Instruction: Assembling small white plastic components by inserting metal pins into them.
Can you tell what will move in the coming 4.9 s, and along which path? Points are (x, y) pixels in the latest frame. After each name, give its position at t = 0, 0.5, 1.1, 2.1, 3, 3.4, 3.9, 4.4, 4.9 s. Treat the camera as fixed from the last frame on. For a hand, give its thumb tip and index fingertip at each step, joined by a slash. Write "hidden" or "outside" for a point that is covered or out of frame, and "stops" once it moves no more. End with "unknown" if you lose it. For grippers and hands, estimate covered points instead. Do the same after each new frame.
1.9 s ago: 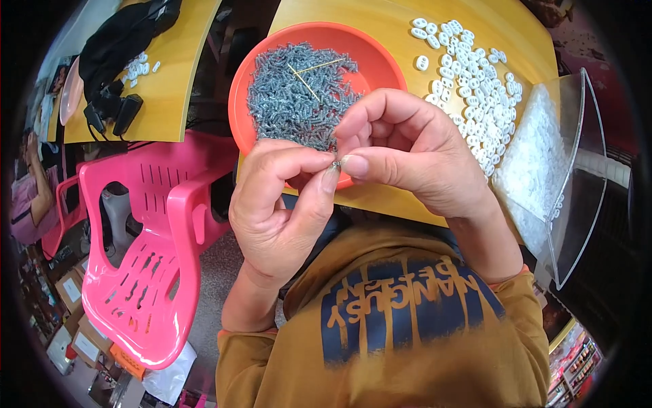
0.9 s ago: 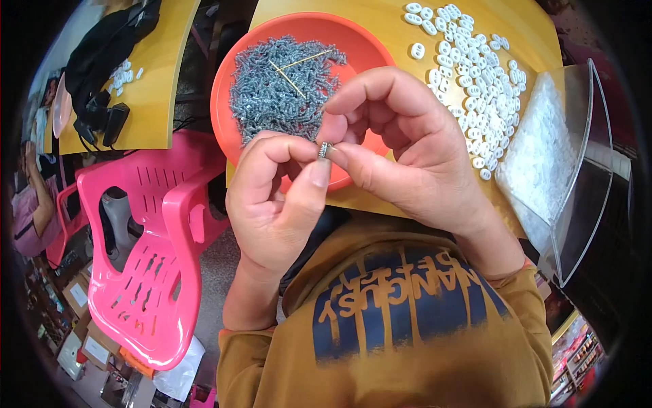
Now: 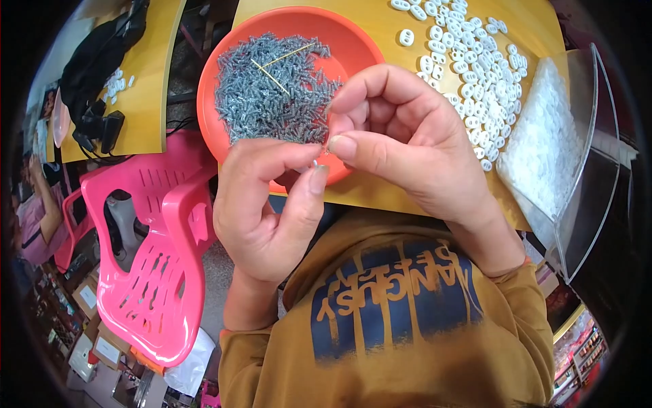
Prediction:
small metal spring: (327, 149) (346, 220) (396, 275) (399, 281) (398, 239) (398, 227) (396, 224) (388, 223) (397, 236)
small white plastic insert: (315, 163) (340, 208) (372, 266) (386, 277) (383, 248) (390, 228) (389, 225) (379, 225) (387, 236)
white oval two-hole shell: (479, 153) (479, 153) (479, 153) (479, 153) (479, 153) (479, 153) (478, 151) (452, 167) (445, 169)
left hand: (312, 164)/(304, 151) (330, 209)/(321, 206) (372, 275)/(353, 249) (384, 283)/(378, 273) (378, 258)/(383, 245) (383, 236)/(385, 217) (381, 232)/(381, 214) (372, 232)/(372, 213) (377, 243)/(378, 224)
right hand: (341, 145)/(338, 104) (366, 219)/(354, 214) (419, 269)/(403, 272) (412, 283)/(409, 276) (403, 257)/(399, 255) (408, 240)/(411, 228) (457, 192)/(475, 163) (460, 185)/(463, 165) (446, 181)/(454, 171)

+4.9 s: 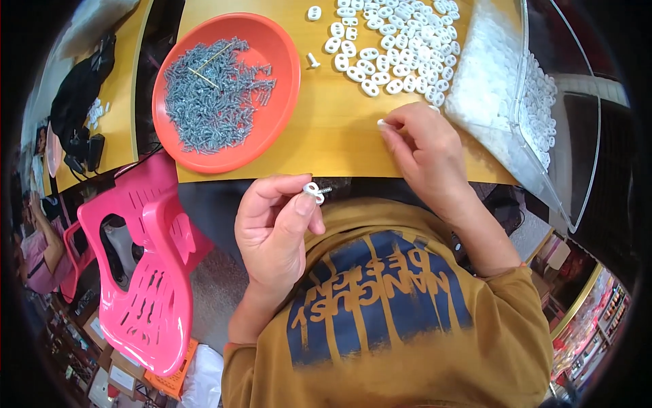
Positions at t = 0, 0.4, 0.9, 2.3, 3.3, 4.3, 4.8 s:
small metal spring: (325, 191) (335, 199) (351, 198) (364, 194) hidden hidden hidden
small white plastic insert: (314, 193) (321, 200) (337, 199) (351, 196) (358, 195) (370, 204) (377, 214)
white oval two-hole shell: (382, 123) (376, 171) (377, 188) (381, 185) (372, 193) (376, 188) (386, 199)
left hand: (303, 201)/(301, 181) (312, 208)/(306, 183) (326, 208)/(323, 181) (342, 203)/(339, 181) (350, 207)/(344, 182) (360, 214)/(355, 169) (365, 223)/(357, 178)
right hand: (388, 136)/(394, 124) (390, 161)/(366, 151) (391, 197)/(375, 180) (389, 210)/(383, 173) (381, 205)/(382, 188) (385, 218)/(381, 186) (386, 228)/(379, 188)

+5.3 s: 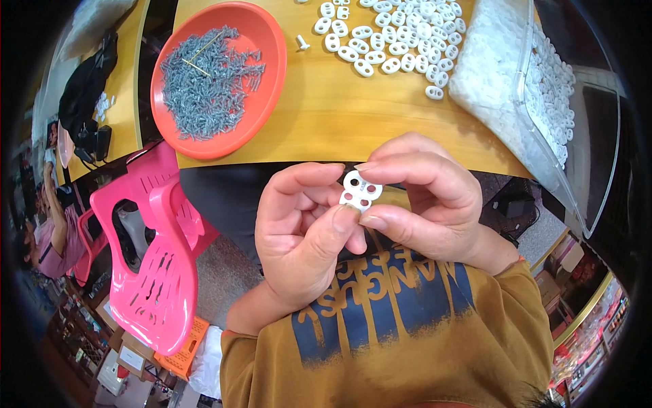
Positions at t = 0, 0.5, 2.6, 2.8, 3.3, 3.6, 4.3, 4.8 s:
small white plastic insert: (356, 200) (358, 203) (380, 216) (375, 212) (376, 193) (337, 145) hidden hidden
white oval two-hole shell: (363, 186) (363, 189) (384, 205) (376, 208) (374, 185) (340, 139) hidden hidden
left hand: (346, 210)/(330, 162) (350, 212)/(344, 163) (372, 231)/(369, 191) (372, 224)/(368, 191) (357, 199)/(362, 166) (322, 144)/(327, 127) unknown
right hand: (371, 217)/(361, 173) (369, 221)/(360, 175) (389, 230)/(375, 199) (392, 224)/(377, 197) (375, 207)/(367, 166) (400, 170)/(400, 142) (402, 159)/(401, 139) (397, 164)/(398, 143)

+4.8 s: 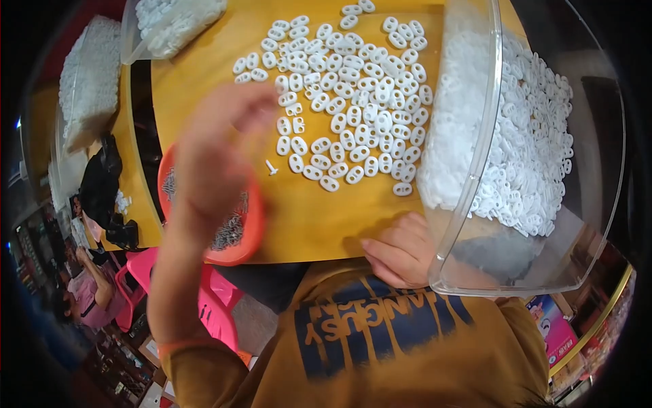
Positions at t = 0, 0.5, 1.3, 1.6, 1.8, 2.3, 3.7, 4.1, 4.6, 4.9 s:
pile of white plastic pieces: (348, 100) (348, 100) (344, 94) (341, 91) (342, 91) (347, 93) (336, 111) (329, 102) stops
left hand: (267, 116)/(271, 92) (380, 218)/(394, 195) (366, 193)/(375, 155) (390, 148)/(393, 94) (375, 162)/(375, 115) (342, 142)/(341, 106) (341, 199)/(339, 169) (275, 129)/(271, 113) (280, 123)/(270, 118) (274, 124)/(268, 119)
right hand: (377, 251)/(371, 243) (375, 259)/(382, 254) (375, 264)/(383, 256) (373, 258)/(370, 251) (373, 261)/(369, 252) (371, 259)/(369, 249) (372, 252)/(368, 242) stops

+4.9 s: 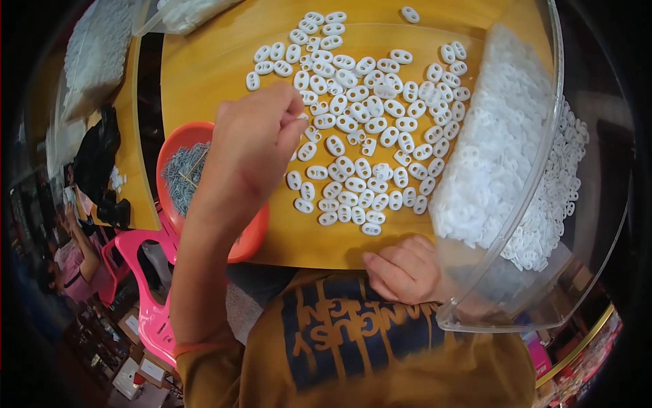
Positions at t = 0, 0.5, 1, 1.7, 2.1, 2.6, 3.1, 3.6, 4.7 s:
small white plastic insert: (303, 117) (352, 277) (320, 279) (284, 280) (212, 306) (241, 329) (243, 334) (251, 334) (256, 340)
small metal spring: hidden hidden hidden (228, 188) (225, 306) (253, 327) (255, 334) (258, 334) (263, 340)
left hand: (298, 123)/(292, 116) (346, 281)/(345, 271) (308, 275)/(311, 272) (282, 285)/(285, 273) (212, 311)/(208, 289) (239, 330)/(234, 313) (244, 336)/(235, 319) (255, 332)/(242, 325) (262, 336)/(245, 332)
right hand: (375, 270)/(370, 257) (384, 258)/(375, 256) (258, 192)/(243, 184) (239, 192)/(236, 190) (231, 312)/(224, 302) (267, 334)/(253, 327) (268, 337)/(260, 337) (271, 335)/(262, 339) (276, 346)/(267, 345)

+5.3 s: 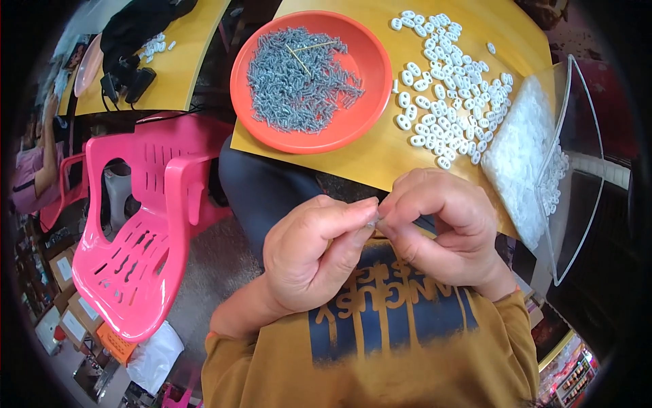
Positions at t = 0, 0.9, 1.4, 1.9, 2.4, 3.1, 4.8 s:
small white plastic insert: (373, 221) (365, 218) (364, 213) (365, 212) (363, 175) (341, 182) (404, 206)
small metal spring: (379, 220) (373, 222) (381, 219) hidden hidden (350, 183) (416, 214)
white oval two-hole shell: (403, 122) (403, 122) (403, 122) (403, 122) (403, 122) hidden (443, 206)
left hand: (366, 228)/(369, 202) (360, 230)/(363, 204) (355, 227)/(357, 196) (359, 221)/(361, 200) (355, 182)/(357, 165) (332, 188)/(334, 171) (395, 214)/(399, 188)
right hand: (392, 221)/(394, 224) (382, 229)/(388, 220) (386, 232)/(390, 208) (383, 217)/(384, 212) (389, 183)/(393, 179) (407, 129)/(406, 124) (442, 227)/(440, 200)

